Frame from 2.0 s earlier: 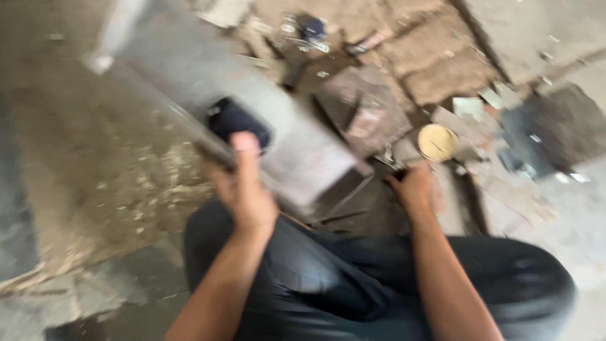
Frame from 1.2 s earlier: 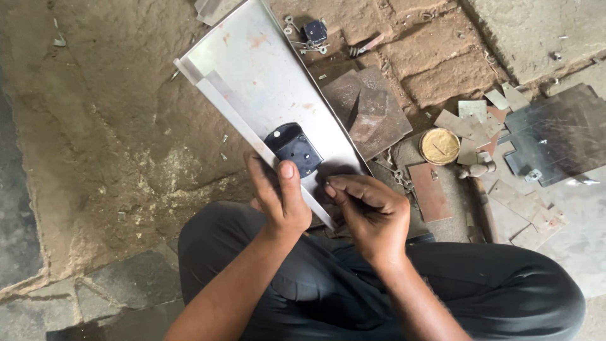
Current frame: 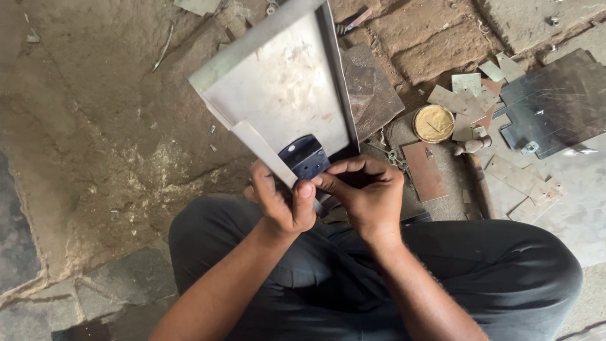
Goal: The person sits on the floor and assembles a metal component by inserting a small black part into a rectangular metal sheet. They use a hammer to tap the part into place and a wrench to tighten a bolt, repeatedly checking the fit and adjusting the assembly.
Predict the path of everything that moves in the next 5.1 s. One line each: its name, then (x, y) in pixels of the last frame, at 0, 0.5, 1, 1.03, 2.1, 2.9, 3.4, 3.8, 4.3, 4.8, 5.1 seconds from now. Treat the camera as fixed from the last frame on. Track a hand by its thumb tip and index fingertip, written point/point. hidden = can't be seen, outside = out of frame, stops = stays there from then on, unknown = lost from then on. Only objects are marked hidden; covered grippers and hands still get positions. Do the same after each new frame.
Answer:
rectangular folded metal panel with keyhole: (284, 99) (257, 84) (469, 41) (464, 41) (388, 80) (392, 78) stops
small black lock: (305, 157) (282, 131) hidden hidden hidden hidden hidden hidden hidden hidden hidden
wooden-handled ball-peen hammer: (478, 177) (478, 177) (478, 177) (478, 177) (478, 177) (478, 177) (492, 177) (559, 200) (436, 135) (425, 139) (468, 134)
left hand: (307, 183)/(283, 151) (282, 152)/(267, 132) (371, 126)/outside (370, 121)/outside (328, 84)/(279, 65) (345, 84)/(323, 72) (350, 79)/(332, 69) (351, 81)/(331, 73) (347, 80)/(335, 75) stops
right hand: (319, 179)/(330, 175) (357, 178)/(372, 138) (488, 76)/(481, 67) (490, 78)/(486, 69) (395, 91)/(395, 85) (455, 193)/(484, 188) (495, 206)/(505, 194) (566, 259)/(569, 228) (446, 184)/(449, 147) (440, 186)/(441, 145) (452, 192)/(470, 137)

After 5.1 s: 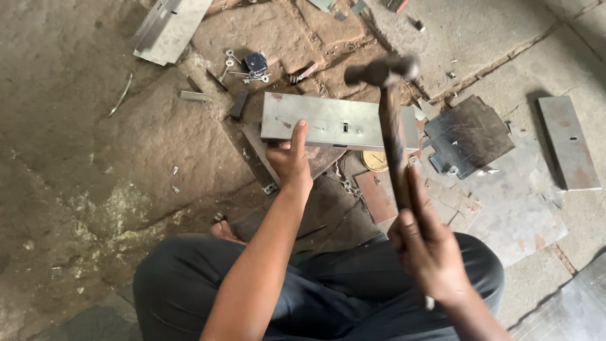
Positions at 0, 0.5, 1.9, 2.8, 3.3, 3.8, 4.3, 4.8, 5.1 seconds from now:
rectangular folded metal panel with keyhole: (339, 123) (341, 121) (337, 121) (340, 121) (340, 123) (340, 123) (326, 130) (322, 182) (307, 186)
wooden-handled ball-peen hammer: (400, 166) (373, 183) (417, 168) (459, 131) (459, 130) (369, 181) (348, 254) (360, 293) (360, 293)
left hand: (301, 124)/(291, 120) (304, 124)/(295, 122) (302, 122)/(292, 122) (304, 121)/(296, 124) (302, 123)/(292, 120) (303, 123)/(293, 119) (310, 121)/(304, 113) (303, 101)/(302, 105) (292, 174)/(294, 165)
right hand: (395, 213)/(403, 167) (395, 209)/(402, 164) (422, 190)/(424, 150) (451, 190)/(461, 144) (431, 202)/(448, 149) (387, 213)/(391, 173) (370, 288)/(369, 255) (374, 209)/(366, 176) (329, 198)/(319, 188)

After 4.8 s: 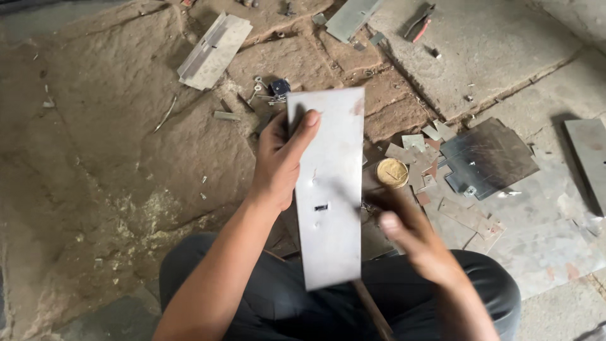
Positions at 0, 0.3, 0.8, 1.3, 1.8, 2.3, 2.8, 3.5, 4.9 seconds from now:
rectangular folded metal panel with keyhole: (328, 188) (318, 194) (264, 161) (302, 132) (326, 154) (335, 161) (368, 189) (359, 176) (274, 144)
small black lock: hidden hidden hidden (284, 175) (303, 187) (304, 197) (325, 218) (320, 208) hidden
bunch of silver keys: (367, 206) (360, 200) (352, 194) (362, 193) (326, 213) (326, 215) (343, 230) (340, 245) (363, 212)
left hand: (311, 116)/(313, 121) (303, 182)/(308, 176) (251, 155)/(261, 155) (297, 185)/(277, 143) (304, 201)/(294, 159) (313, 208)/(308, 173) (320, 225)/(329, 187) (317, 217)/(319, 179) (282, 177)/(270, 156)
right hand: (376, 215)/(373, 187) (337, 206)/(330, 197) (358, 202)/(362, 196) (366, 190)/(370, 186) (340, 216)/(329, 205) (340, 217)/(326, 211) (344, 224)/(337, 222) (344, 213)/(345, 246) (363, 211)/(365, 231)

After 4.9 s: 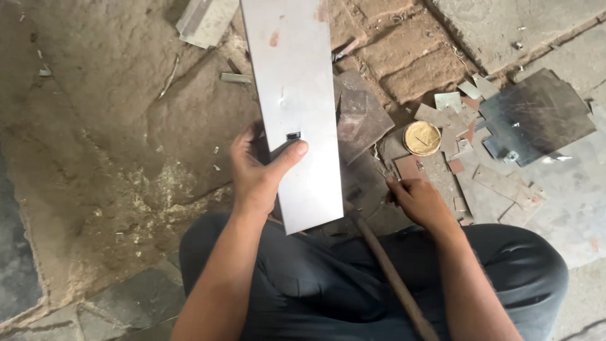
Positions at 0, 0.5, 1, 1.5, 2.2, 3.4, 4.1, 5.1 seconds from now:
rectangular folded metal panel with keyhole: (295, 109) (296, 110) (271, 112) (267, 94) (329, 110) (327, 116) (337, 109) (329, 111)
small black lock: hidden hidden hidden hidden hidden (322, 118) (333, 110) (331, 112)
wooden-handled ball-peen hammer: (390, 270) (390, 270) (390, 270) (390, 270) (390, 270) (390, 270) (395, 233) (382, 151)
left hand: (306, 147)/(290, 123) (308, 147)/(292, 120) (264, 123)/(273, 112) (267, 128)/(265, 120) (278, 134)/(270, 123) (327, 103)/(298, 111) (337, 95)/(309, 105) (336, 97)/(308, 101)
right hand: (391, 179)/(391, 200) (382, 180)/(394, 177) (353, 193)/(359, 173) (343, 146)/(380, 101) (340, 116)/(359, 107) (374, 138)/(377, 119) (415, 273)/(407, 223) (388, 185)/(387, 156)

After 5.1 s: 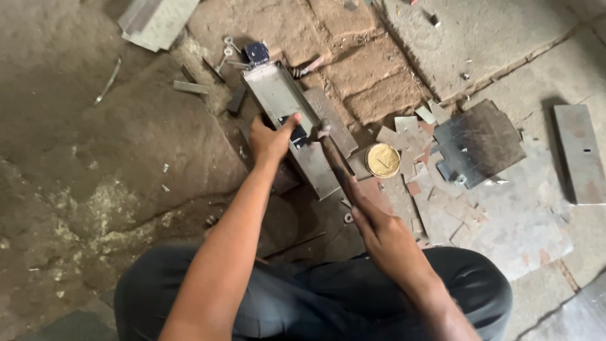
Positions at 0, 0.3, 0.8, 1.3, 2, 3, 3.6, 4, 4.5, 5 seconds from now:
rectangular folded metal panel with keyhole: (292, 130) (292, 129) (297, 159) (296, 159) (289, 144) (319, 208) (325, 155) (266, 129) (300, 136) (317, 160)
small black lock: (294, 131) (292, 131) (291, 155) (289, 157) (283, 143) (327, 224) (306, 192) (292, 171) (274, 143) (293, 162)
wooden-handled ball-peen hammer: (350, 188) (347, 182) (372, 201) (352, 195) (388, 252) (350, 302) stops
bunch of silver keys: (347, 212) (347, 212) (347, 212) (347, 212) (347, 212) (347, 212) (347, 212) (345, 210) (358, 214) (329, 199)
left hand: (299, 117)/(270, 117) (299, 119)/(268, 122) (301, 155)/(290, 148) (302, 157)/(295, 156) (294, 150)/(278, 133) (322, 181)/(368, 191) (337, 198)/(331, 176) (272, 174)/(269, 139) (289, 178)/(291, 153) (299, 206)/(310, 166)
right hand: (353, 215)/(352, 184) (353, 212)/(354, 178) (367, 224)/(371, 189) (346, 207)/(344, 178) (383, 281)/(386, 242) (361, 202)/(340, 196) (380, 173)/(357, 184) (348, 212)/(354, 206) (377, 179)/(365, 177) (345, 214)/(339, 191)

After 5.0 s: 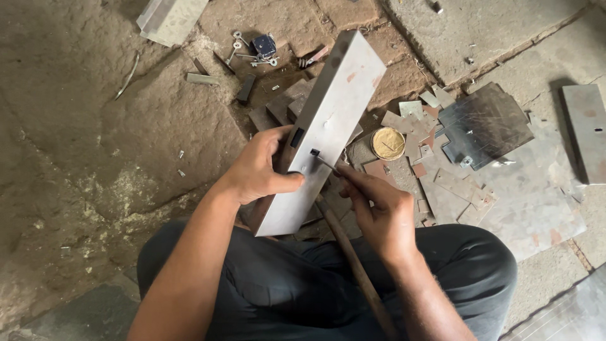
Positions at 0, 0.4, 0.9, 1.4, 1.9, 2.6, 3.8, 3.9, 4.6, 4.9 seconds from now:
rectangular folded metal panel with keyhole: (320, 134) (342, 132) (365, 129) (367, 138) (371, 140) (359, 140) (227, 93) (231, 92) (178, 87) (190, 95)
small black lock: (297, 137) (315, 155) (324, 162) (327, 170) (330, 171) (322, 169) hidden hidden hidden hidden
bunch of silver keys: (331, 169) (331, 173) (338, 179) (335, 186) (345, 200) (338, 186) (356, 192) (354, 203) (354, 203) hidden
small iron anvil block: hidden (308, 117) (308, 117) (308, 117) (308, 117) (308, 117) hidden hidden (304, 139) hidden
left hand: (304, 178)/(314, 142) (315, 181)/(313, 153) (320, 180)/(324, 141) (321, 184)/(326, 147) (323, 186)/(327, 151) (320, 184)/(324, 154) (225, 98)/(224, 80) (198, 91)/(220, 74) (125, 85)/(157, 66) (150, 85)/(170, 76)
right hand: (348, 186)/(342, 164) (348, 189)/(343, 170) (355, 183)/(337, 185) (335, 189)/(338, 193) (339, 189)/(338, 203) (344, 181)/(341, 206) (345, 180)/(366, 168) (337, 165)/(365, 135) (297, 152)/(309, 123) (290, 145)/(301, 129)

